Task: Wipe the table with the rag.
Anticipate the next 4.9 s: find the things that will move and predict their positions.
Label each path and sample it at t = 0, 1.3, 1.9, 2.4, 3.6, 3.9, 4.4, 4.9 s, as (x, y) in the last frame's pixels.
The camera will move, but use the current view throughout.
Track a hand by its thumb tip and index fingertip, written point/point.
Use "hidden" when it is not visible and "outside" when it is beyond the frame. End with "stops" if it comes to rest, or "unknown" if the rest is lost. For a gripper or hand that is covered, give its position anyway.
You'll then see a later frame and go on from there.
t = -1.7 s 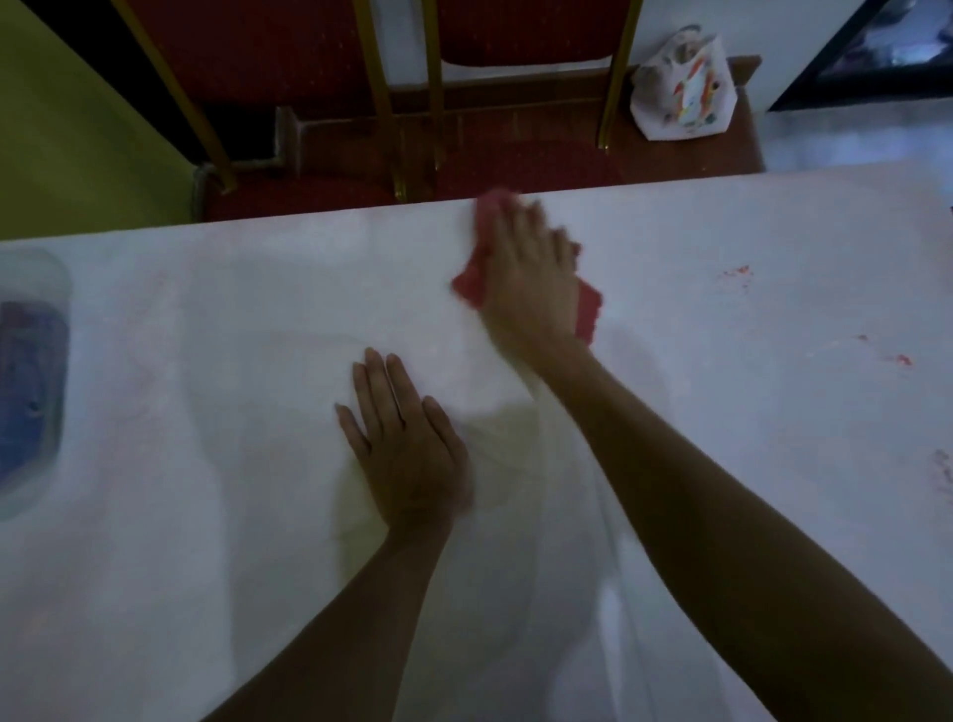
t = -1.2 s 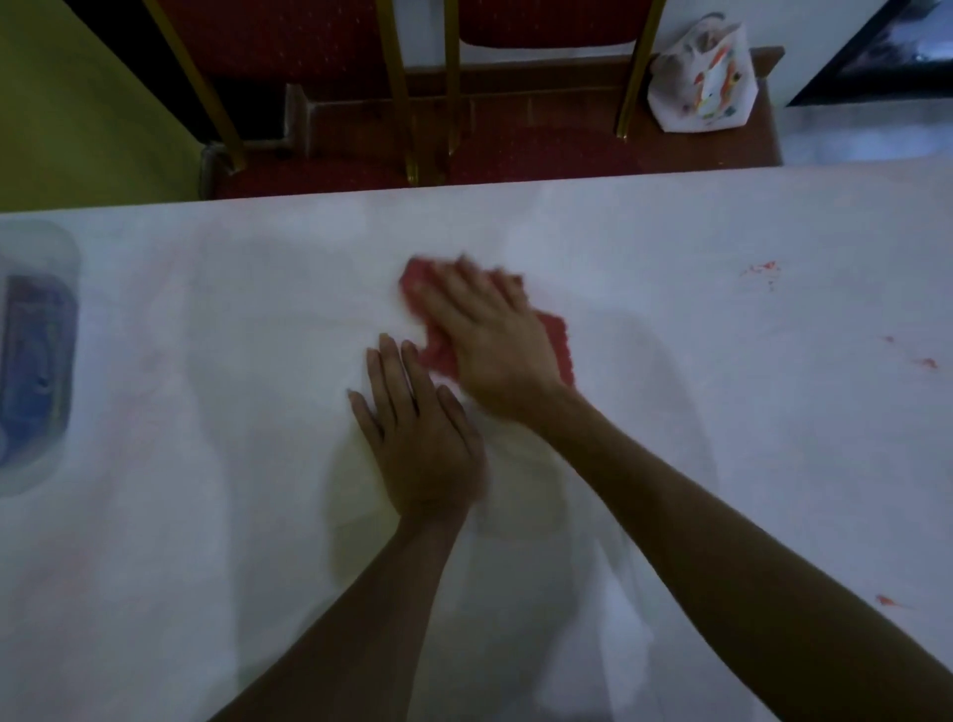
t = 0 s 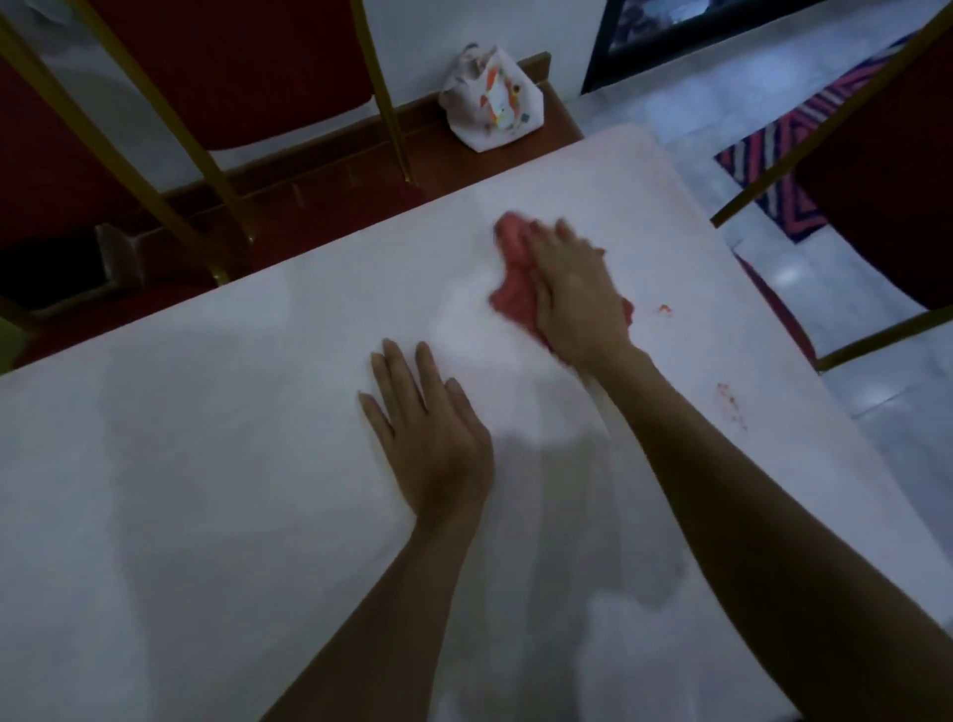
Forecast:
red rag: (554, 286) (680, 470) (831, 531) (724, 621) (775, 581) (849, 555) (718, 626) outside
left hand: (445, 386)/(413, 354) (483, 433)/(467, 382) (563, 565)/(545, 504) (558, 569)/(545, 507) (529, 696)/(507, 615) (540, 693)/(511, 614) (550, 676)/(485, 621) outside
right hand: (508, 278)/(531, 228) (660, 489)/(668, 416) (835, 508)/(836, 452) (733, 625)/(755, 537) (749, 572)/(768, 525) (849, 548)/(893, 486) (722, 666)/(717, 550) outside/(575, 662)

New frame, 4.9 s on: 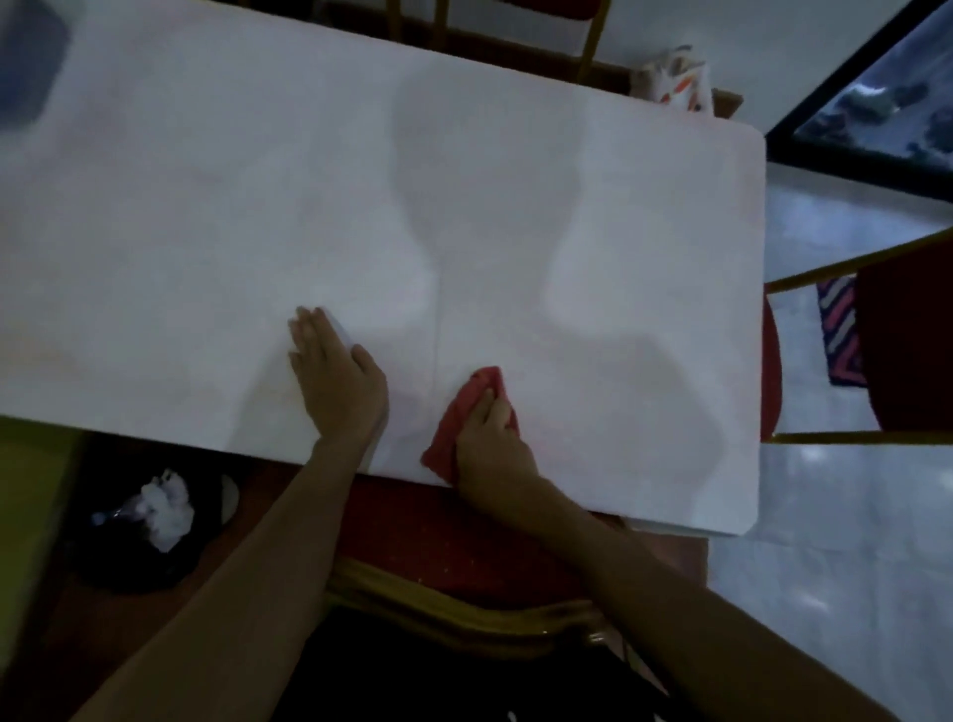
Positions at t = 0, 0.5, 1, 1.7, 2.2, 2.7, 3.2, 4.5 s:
red rag: (471, 426) (403, 418) (307, 427) (194, 399) (225, 265) (207, 211) (53, 267) outside
left hand: (350, 351)/(308, 314) (323, 354)/(300, 320) (192, 356)/(166, 328) (71, 316)/(35, 289) (69, 313)/(30, 283) outside outside outside
right hand: (443, 459)/(495, 386) (392, 458)/(403, 380) (289, 443)/(306, 414) (184, 401)/(176, 370) (195, 268)/(211, 227) (204, 237)/(209, 185) (40, 287)/(13, 238) outside

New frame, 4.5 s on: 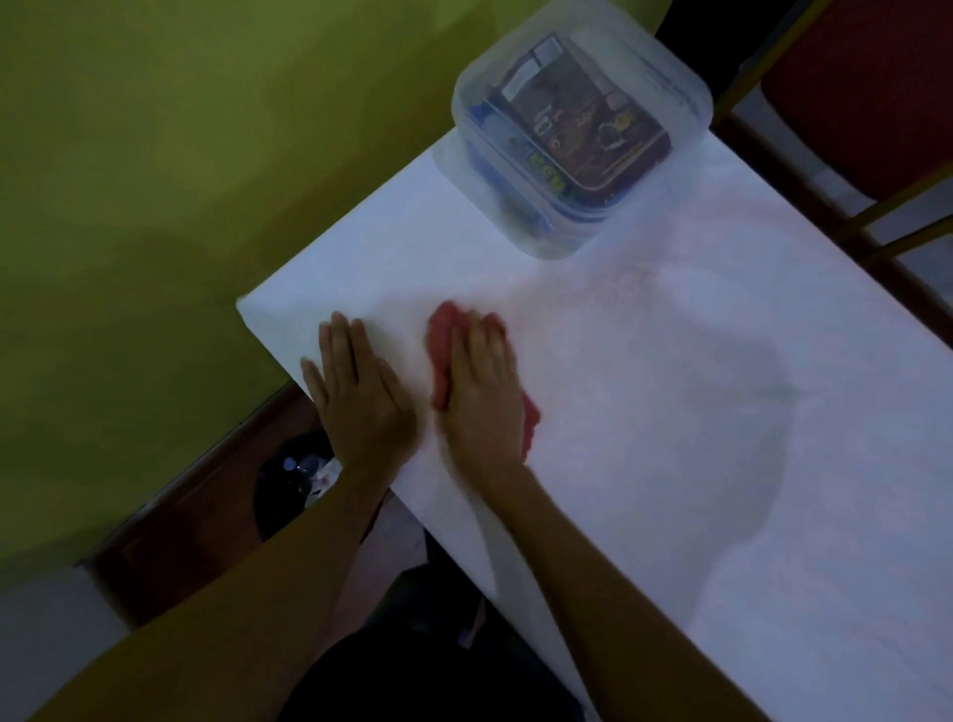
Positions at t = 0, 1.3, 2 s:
red rag: (479, 375) (617, 542) (648, 624)
left hand: (372, 363)/(345, 324) (558, 455)/(545, 406) (605, 657)/(622, 587)
right hand: (452, 391)/(469, 323) (592, 553)/(614, 501) (604, 660)/(656, 593)

